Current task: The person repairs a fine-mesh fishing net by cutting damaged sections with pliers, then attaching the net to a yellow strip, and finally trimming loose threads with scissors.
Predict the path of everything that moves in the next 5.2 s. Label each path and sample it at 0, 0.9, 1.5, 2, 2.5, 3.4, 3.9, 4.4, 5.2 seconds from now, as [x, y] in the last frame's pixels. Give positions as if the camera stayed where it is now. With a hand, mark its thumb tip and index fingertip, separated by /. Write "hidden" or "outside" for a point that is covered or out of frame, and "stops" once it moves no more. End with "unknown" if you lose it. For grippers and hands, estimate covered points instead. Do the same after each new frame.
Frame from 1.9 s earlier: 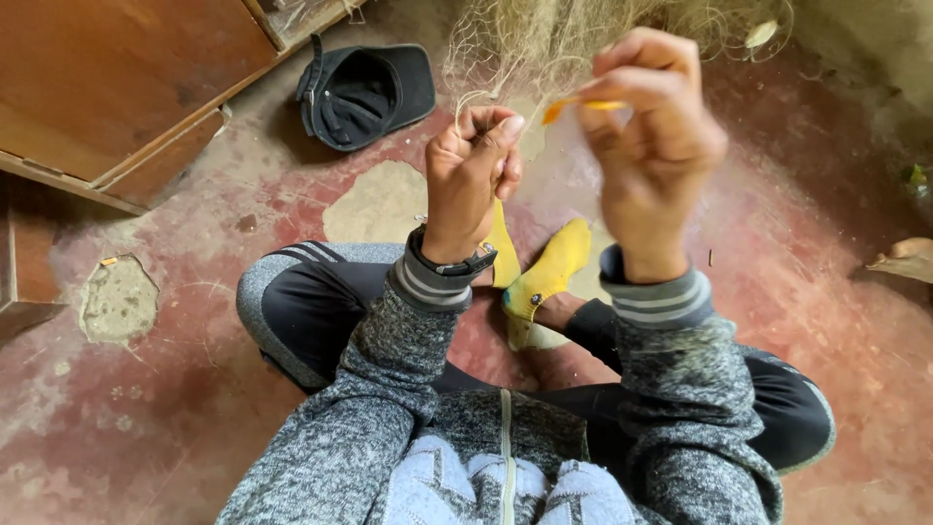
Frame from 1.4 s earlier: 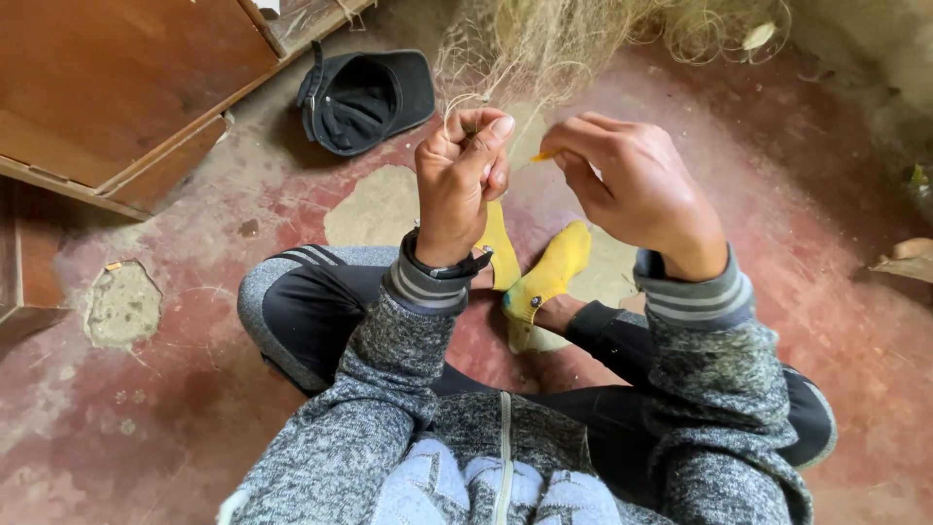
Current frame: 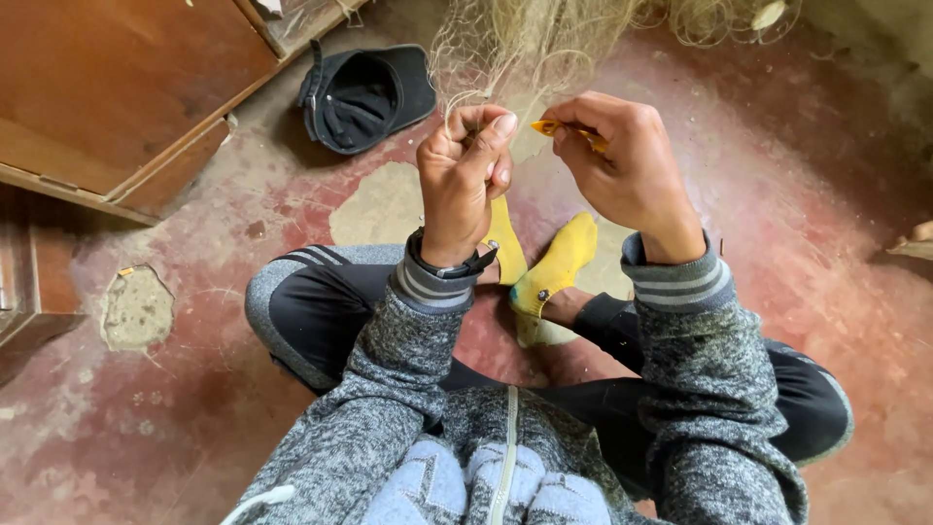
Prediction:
yellow netting needle: [571, 133] [555, 138] [552, 136] [531, 135] [517, 130] [590, 163] [593, 192] [529, 234] [612, 297]
pale fine-mesh fishing net: [536, 36] [531, 36] [534, 34] [540, 33] [541, 36] [545, 35] [549, 30] [579, 31] [575, 3]
left hand: [508, 120]/[503, 127] [505, 123]/[504, 130] [506, 123]/[505, 129] [514, 130]/[515, 131] [509, 127]/[503, 127] [492, 121]/[486, 117] [505, 108]/[490, 103] [530, 112]/[526, 128] [468, 90]/[492, 97]
right hand: [561, 133]/[542, 129] [545, 136]/[527, 135] [541, 131]/[546, 125] [536, 135]/[547, 121] [516, 127]/[515, 118] [560, 166]/[553, 159] [571, 201]/[551, 196] [537, 238]/[507, 222] [590, 263]/[589, 219]

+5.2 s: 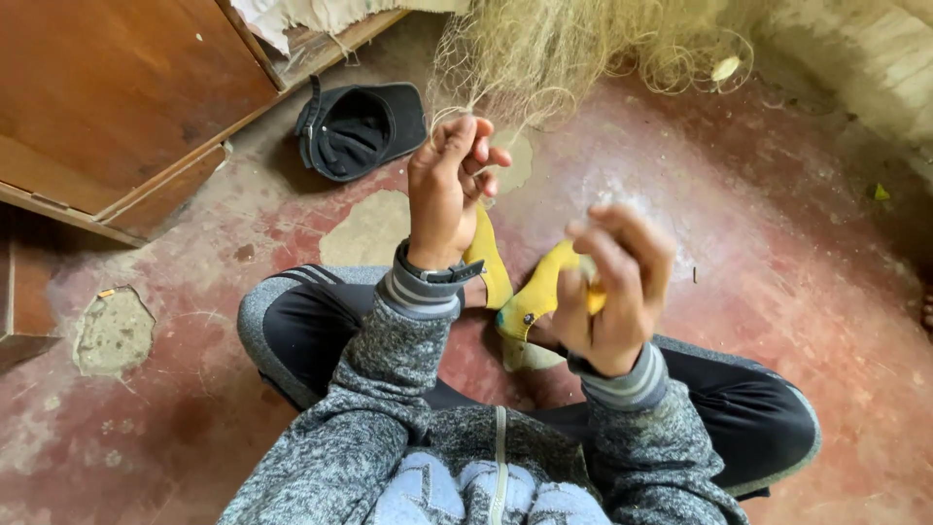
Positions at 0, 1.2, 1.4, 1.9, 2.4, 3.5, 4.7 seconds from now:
yellow netting needle: [595, 298] [603, 450] stops
black-handled scissors: [628, 260] [628, 260] [628, 260] [607, 249] [596, 243] [576, 188] [540, 186]
pale fine-mesh fishing net: [557, 51] [548, 25] [541, 24] [544, 23] [538, 23] [552, 36] [558, 36]
left hand: [464, 120]/[485, 127] [450, 155]/[476, 177] [445, 158]/[474, 183] [447, 155]/[476, 180] [447, 152]/[474, 174] [456, 159]/[483, 180] [459, 159]/[486, 183]
right hand: [575, 266]/[574, 229] [661, 288]/[768, 192] [639, 189]/[653, 176] [621, 268]/[636, 264] [603, 262]/[609, 263] [588, 193]/[583, 191] [540, 221]/[546, 178]

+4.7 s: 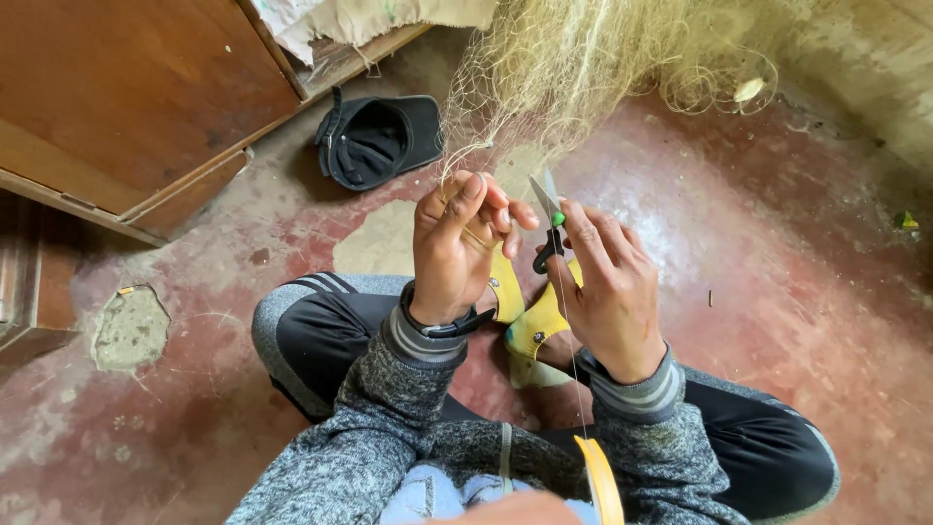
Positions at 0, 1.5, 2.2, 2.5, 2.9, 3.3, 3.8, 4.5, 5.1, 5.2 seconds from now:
black-handled scissors: [555, 222] hidden hidden hidden hidden hidden hidden [620, 279] stops
pale fine-mesh fishing net: [580, 63] [606, 56] [616, 63] [607, 74] [615, 90] [622, 92] [621, 102] [620, 93] [633, 78] [636, 75]
left hand: [475, 181]/[500, 206] [454, 162]/[484, 157] [459, 153]/[489, 145] [448, 156]/[479, 147] [444, 168]/[467, 149] [465, 182]/[498, 174] [471, 175]/[505, 179] [482, 179]/[501, 181] [544, 185]/[551, 172] [543, 176]/[551, 170]
right hand: [554, 245]/[562, 203] [570, 246]/[587, 235] [655, 218]/[629, 188] [667, 223]/[636, 195] [725, 239]/[678, 202] [738, 239]/[698, 204] [672, 223]/[634, 210] [704, 215]/[690, 215] [698, 206]/[681, 208] [698, 201]/[681, 201]

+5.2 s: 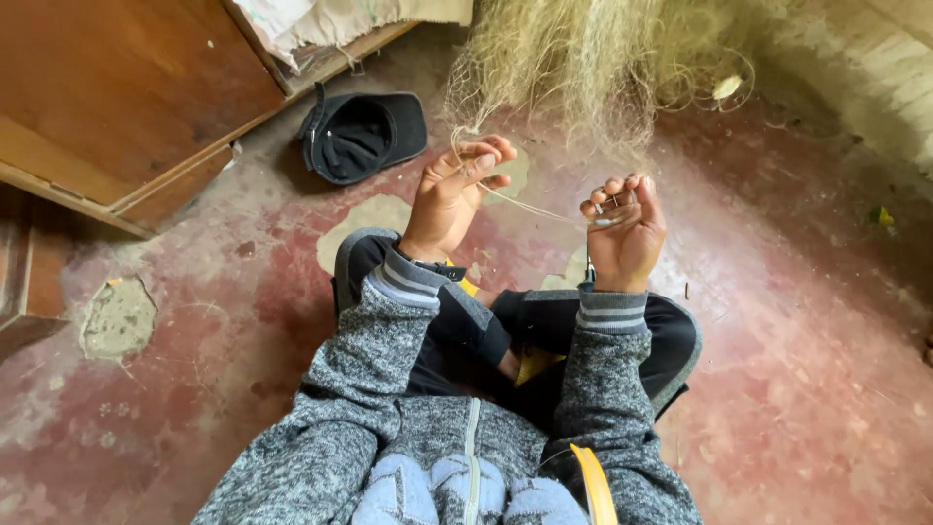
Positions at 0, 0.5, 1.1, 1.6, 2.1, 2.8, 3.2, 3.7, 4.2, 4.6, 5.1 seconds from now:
black-handled scissors: [589, 270] [589, 270] [589, 270] [572, 256] [557, 244] [541, 275] [529, 297] [559, 256] [556, 147] [549, 144] [534, 155]
pale fine-mesh fishing net: [576, 61] [579, 51] [572, 45] [552, 26] [544, 19] [543, 24] stops
left hand: [489, 158]/[496, 152] [484, 155]/[491, 153] [487, 155]/[492, 155] [459, 150]/[461, 151] [452, 156]/[457, 157] [454, 160]/[457, 160] [451, 163]/[457, 160] [448, 161]/[454, 161] [455, 167]/[461, 169] stops
right hand: [647, 185]/[630, 186] [642, 182]/[627, 184] [636, 169]/[583, 177] [565, 247]/[580, 252] [555, 248]/[566, 249] [514, 274]/[523, 276] [547, 306]/[536, 299] [588, 282]/[571, 258] [592, 159]/[575, 136] [581, 152]/[568, 134] [567, 161]/[549, 144]

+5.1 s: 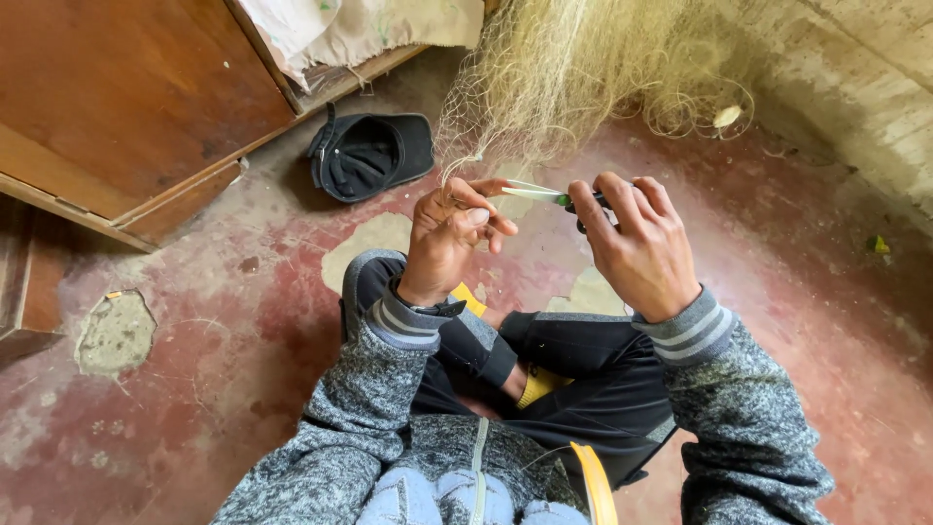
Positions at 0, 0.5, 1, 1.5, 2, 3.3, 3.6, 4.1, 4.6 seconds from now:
black-handled scissors: [566, 200] [565, 201] [625, 204] [532, 221] [516, 334] [505, 361] [545, 354] [633, 282] hidden
pale fine-mesh fishing net: [569, 73] [571, 73] [576, 77] [569, 81] [552, 83] [546, 88] [564, 88] [581, 90] [588, 87]
left hand: [484, 210]/[489, 211] [482, 212]/[487, 213] [442, 189]/[448, 192] [422, 186]/[429, 181] [381, 166]/[389, 157] [389, 166]/[398, 162] [381, 151]/[395, 166] [427, 178]/[442, 191] [474, 188]/[486, 205]
right hand: [592, 202]/[576, 186] [594, 207]/[578, 190] [609, 231]/[609, 197] [562, 245]/[519, 214] [500, 372]/[506, 305] [483, 391]/[508, 340] [527, 373]/[549, 328] [613, 296]/[628, 265] [678, 317]/[693, 291]

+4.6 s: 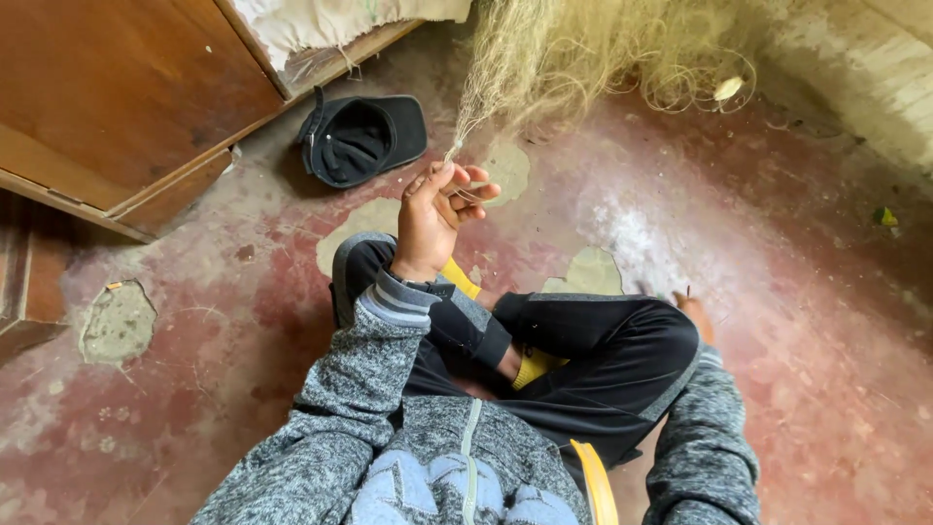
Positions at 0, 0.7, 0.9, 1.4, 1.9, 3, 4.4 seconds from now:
pale fine-mesh fishing net: [561, 54] [587, 59] [586, 55] [589, 65] [598, 85] [593, 75] [596, 67]
left hand: [450, 165]/[462, 182] [524, 192]/[542, 193] [538, 206]/[554, 205] [513, 133]/[579, 133] [454, 170]/[482, 159] [466, 183]/[490, 179] [495, 170]/[512, 170]
right hand: [677, 297]/[692, 270] [555, 280]/[530, 232] [612, 200]/[588, 148] [674, 247]/[664, 201] [716, 257]/[712, 219] [708, 241]/[670, 225] [695, 233]/[672, 220]

